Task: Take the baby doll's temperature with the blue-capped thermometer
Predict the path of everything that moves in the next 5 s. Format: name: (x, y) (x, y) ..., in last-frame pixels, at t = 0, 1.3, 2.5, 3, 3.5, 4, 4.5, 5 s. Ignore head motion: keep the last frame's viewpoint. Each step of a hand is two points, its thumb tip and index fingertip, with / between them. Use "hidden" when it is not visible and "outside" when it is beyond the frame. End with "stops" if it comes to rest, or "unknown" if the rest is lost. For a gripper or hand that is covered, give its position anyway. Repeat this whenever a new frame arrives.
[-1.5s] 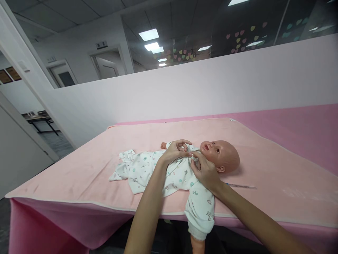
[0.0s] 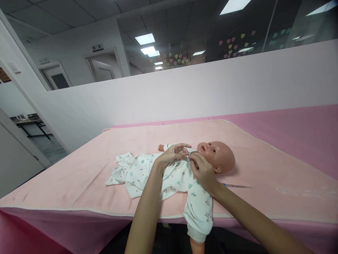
left hand: (187, 159)/(193, 148) (180, 171)/(187, 155) (172, 170)/(174, 170) (151, 167)/(154, 171) (174, 169)/(176, 165) (174, 169)/(175, 167) (167, 168)/(173, 168) (172, 164)/(174, 166)
right hand: (193, 161)/(187, 159) (194, 163)/(186, 157) (180, 164)/(177, 165) stops

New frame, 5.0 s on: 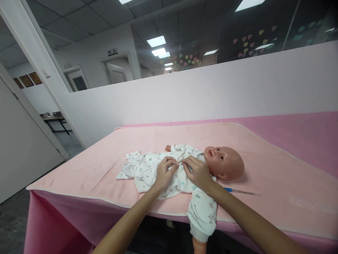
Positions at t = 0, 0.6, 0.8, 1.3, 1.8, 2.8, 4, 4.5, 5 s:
blue-capped thermometer: (241, 192) (241, 192) (241, 192) (241, 192) (241, 192) (241, 192) (241, 192) (241, 192) (257, 188)
left hand: (178, 164)/(180, 166) (178, 164)/(177, 173) (177, 164)/(176, 172) (169, 173)/(170, 169) (171, 175)/(171, 173) (170, 179)/(174, 179) (163, 168)/(163, 165) (161, 166)/(163, 165) (161, 166)/(163, 166)
right hand: (185, 164)/(182, 165) (182, 168)/(180, 166) (182, 169)/(179, 167) (183, 164)/(180, 159) (176, 171)/(176, 171) (177, 169)/(179, 170) (205, 185)/(195, 178) (253, 192)/(248, 185) (261, 183)/(265, 192)

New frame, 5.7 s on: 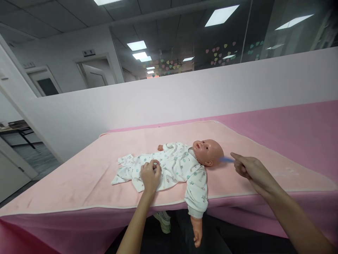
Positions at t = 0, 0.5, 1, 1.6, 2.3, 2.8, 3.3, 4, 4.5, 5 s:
blue-capped thermometer: (231, 161) (224, 177) (223, 185) (219, 176) (215, 182) (204, 158) (201, 158) (202, 156) (195, 150) hidden
right hand: (232, 153)/(248, 169) (232, 156)/(250, 175) (224, 162)/(243, 178) (230, 159)/(245, 179) (222, 160)/(237, 179) (212, 142)/(225, 155) (206, 138)/(220, 151) (205, 139)/(218, 153) (204, 134)/(215, 148) unknown

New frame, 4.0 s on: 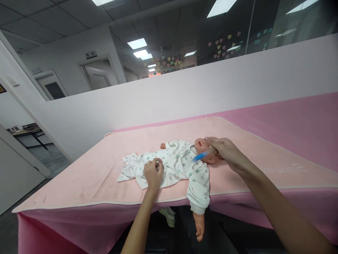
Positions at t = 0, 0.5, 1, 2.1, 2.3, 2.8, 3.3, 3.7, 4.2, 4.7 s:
blue-capped thermometer: (203, 155) (196, 149) hidden (193, 147) (192, 149) (190, 148) (212, 158) (217, 165) (217, 166) (226, 168)

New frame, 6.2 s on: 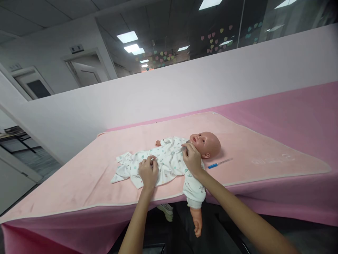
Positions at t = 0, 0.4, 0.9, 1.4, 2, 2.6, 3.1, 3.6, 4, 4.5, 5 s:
right hand: (187, 150)/(181, 146) (189, 148)/(183, 146) (187, 149)/(180, 150) (187, 148)/(182, 145) (186, 149)/(184, 145) (186, 149)/(183, 145) (177, 158)/(171, 151) (177, 157)/(172, 155) (178, 158)/(174, 158) (178, 158)/(176, 161) (177, 156)/(172, 158)

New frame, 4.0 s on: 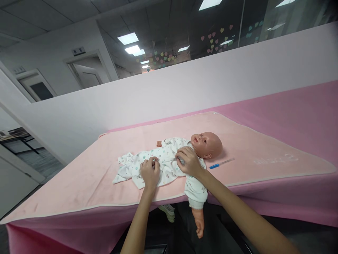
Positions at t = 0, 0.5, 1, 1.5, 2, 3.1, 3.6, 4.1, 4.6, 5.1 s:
left hand: (155, 162)/(158, 161) (155, 162)/(158, 161) (155, 162)/(158, 161) (155, 162)/(158, 161) (155, 162)/(158, 161) (155, 162)/(158, 161) (155, 162)/(159, 161) (166, 164)/(165, 156) (167, 165)/(167, 160) (165, 164)/(167, 160)

